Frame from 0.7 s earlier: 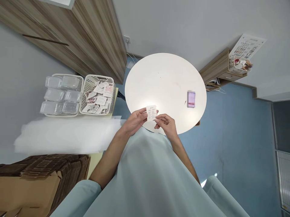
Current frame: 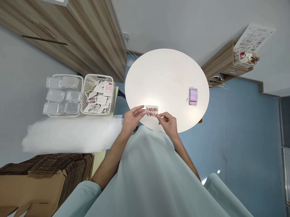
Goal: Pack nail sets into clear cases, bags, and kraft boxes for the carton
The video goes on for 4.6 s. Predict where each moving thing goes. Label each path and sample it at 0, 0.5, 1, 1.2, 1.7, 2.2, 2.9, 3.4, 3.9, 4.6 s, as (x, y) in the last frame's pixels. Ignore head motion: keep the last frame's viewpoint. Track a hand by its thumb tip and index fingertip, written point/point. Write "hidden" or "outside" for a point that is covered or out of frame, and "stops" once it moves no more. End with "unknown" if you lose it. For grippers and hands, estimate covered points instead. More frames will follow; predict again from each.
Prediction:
card of red press-on nails: (152, 111) (153, 113) (152, 118) (147, 117) (142, 113) stops
clear hinged plastic case: (53, 108) (53, 108) (53, 108) (53, 108) (53, 108) (53, 108) (49, 109) (46, 109) (113, 108) (157, 115)
left hand: (149, 111)/(145, 107) (152, 112)/(147, 109) (150, 115)/(146, 114) (144, 117)/(140, 115) (121, 115)/(120, 111) (85, 109)/(88, 106) (61, 98)/(43, 93) (62, 101)/(41, 93) (108, 117)/(105, 99) (159, 124)/(155, 105)
right hand: (156, 115)/(157, 118) (155, 120)/(160, 103) (153, 121)/(152, 107) (148, 120)/(145, 107) (141, 118)/(140, 105) (118, 113)/(119, 112) (92, 115)/(93, 116) (98, 116)/(99, 116) (112, 117)/(117, 104) (156, 121)/(156, 105)

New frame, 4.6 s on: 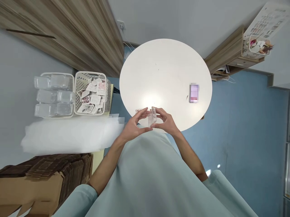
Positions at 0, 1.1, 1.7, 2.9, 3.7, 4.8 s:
card of red press-on nails: (139, 112) (139, 112) (139, 112) (139, 112) (141, 111) (145, 118)
clear hinged plastic case: (152, 117) (150, 127) (148, 126) (134, 120) (117, 121) (143, 112)
left hand: (153, 129)/(149, 107) (154, 139)/(151, 114) (145, 140)/(140, 112) (126, 126)/(123, 111) (108, 127)/(104, 117) (138, 118)/(136, 104)
right hand: (150, 126)/(150, 107) (147, 139)/(151, 115) (146, 139)/(151, 115) (136, 112)/(140, 113) (142, 113)/(143, 110) (148, 118)/(150, 114)

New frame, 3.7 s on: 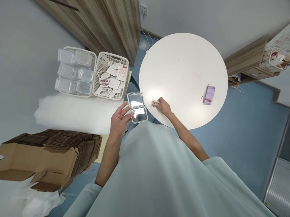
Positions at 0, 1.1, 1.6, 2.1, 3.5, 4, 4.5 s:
card of red press-on nails: (155, 103) (169, 110) (167, 112) (168, 116) (172, 110) (165, 107) (154, 103)
clear hinged plastic case: (137, 108) (167, 104) (168, 104) (168, 108) (169, 110) (164, 106) (153, 101)
left hand: (135, 112)/(128, 102) (165, 108)/(161, 94) (165, 109)/(161, 95) (165, 112)/(162, 99) (166, 107)/(161, 95) (161, 111)/(156, 103) (152, 105)/(148, 100)
right hand: (157, 105)/(158, 102) (173, 109)/(174, 107) (170, 111)/(169, 108) (180, 95)/(177, 97) (177, 113)/(175, 119) (171, 110)/(169, 116) (158, 104)/(157, 108)

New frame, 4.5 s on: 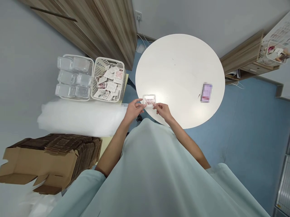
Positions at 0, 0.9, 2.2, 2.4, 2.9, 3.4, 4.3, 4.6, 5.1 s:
translucent white wrapping bag: hidden hidden (108, 118) (108, 118) (108, 119) (99, 122) (178, 102) (176, 106) (177, 103)
left hand: (148, 105)/(144, 100) (142, 106)/(142, 104) (94, 121)/(100, 118) (102, 120)/(98, 116) (99, 122)/(104, 120) (83, 126)/(89, 125) (168, 105)/(163, 101) (170, 107)/(167, 107) (154, 107)/(154, 99)
right hand: (153, 103)/(153, 108) (153, 106)/(155, 111) (107, 116)/(109, 118) (101, 117)/(104, 119) (105, 116)/(107, 117) (98, 110)/(111, 116) (181, 110)/(180, 110) (186, 108)/(183, 111) (186, 108)/(185, 111)

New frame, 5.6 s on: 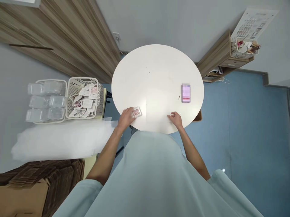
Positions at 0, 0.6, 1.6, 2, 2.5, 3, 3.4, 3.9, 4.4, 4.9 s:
clear hinged plastic case: (136, 112) (155, 114) (154, 116) (154, 116) (154, 116) hidden hidden hidden hidden hidden
left hand: (135, 117)/(134, 108) (151, 119)/(155, 111) (148, 115)/(149, 115) (148, 115)/(147, 116) (152, 119)/(155, 115) (153, 125)/(157, 119) (153, 123)/(156, 117) (150, 115)/(148, 111) (149, 113)/(150, 108) (156, 119)/(155, 111)
right hand: (168, 115)/(171, 114) (170, 118)/(170, 118) (151, 119)/(152, 120) (157, 115)/(159, 115) (157, 115)/(158, 116) (162, 118)/(161, 117) (162, 121)/(158, 117) (159, 112)/(158, 111) (159, 110)/(158, 108) (157, 119)/(155, 112)

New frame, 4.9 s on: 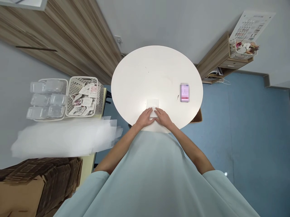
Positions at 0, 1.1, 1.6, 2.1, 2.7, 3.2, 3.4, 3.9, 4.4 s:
translucent white wrapping bag: (153, 109) (152, 109) (148, 109) (132, 113) stops
flat kraft box blank: hidden hidden hidden hidden hidden hidden hidden (39, 191) (27, 199)
left hand: (154, 118)/(154, 110) (150, 110)/(147, 108) (145, 113)/(144, 112) (130, 118)/(128, 114) (116, 125)/(116, 120) (28, 198)/(30, 190) (40, 198)/(38, 194) (29, 202)/(42, 191) outside/(19, 204)
right hand: (155, 118)/(153, 111) (158, 108)/(154, 104) (151, 117)/(151, 111) (135, 121)/(134, 114) (131, 129)/(133, 128) (73, 163)/(77, 162) (48, 181)/(50, 181) (32, 201)/(30, 202) (52, 194)/(50, 192)

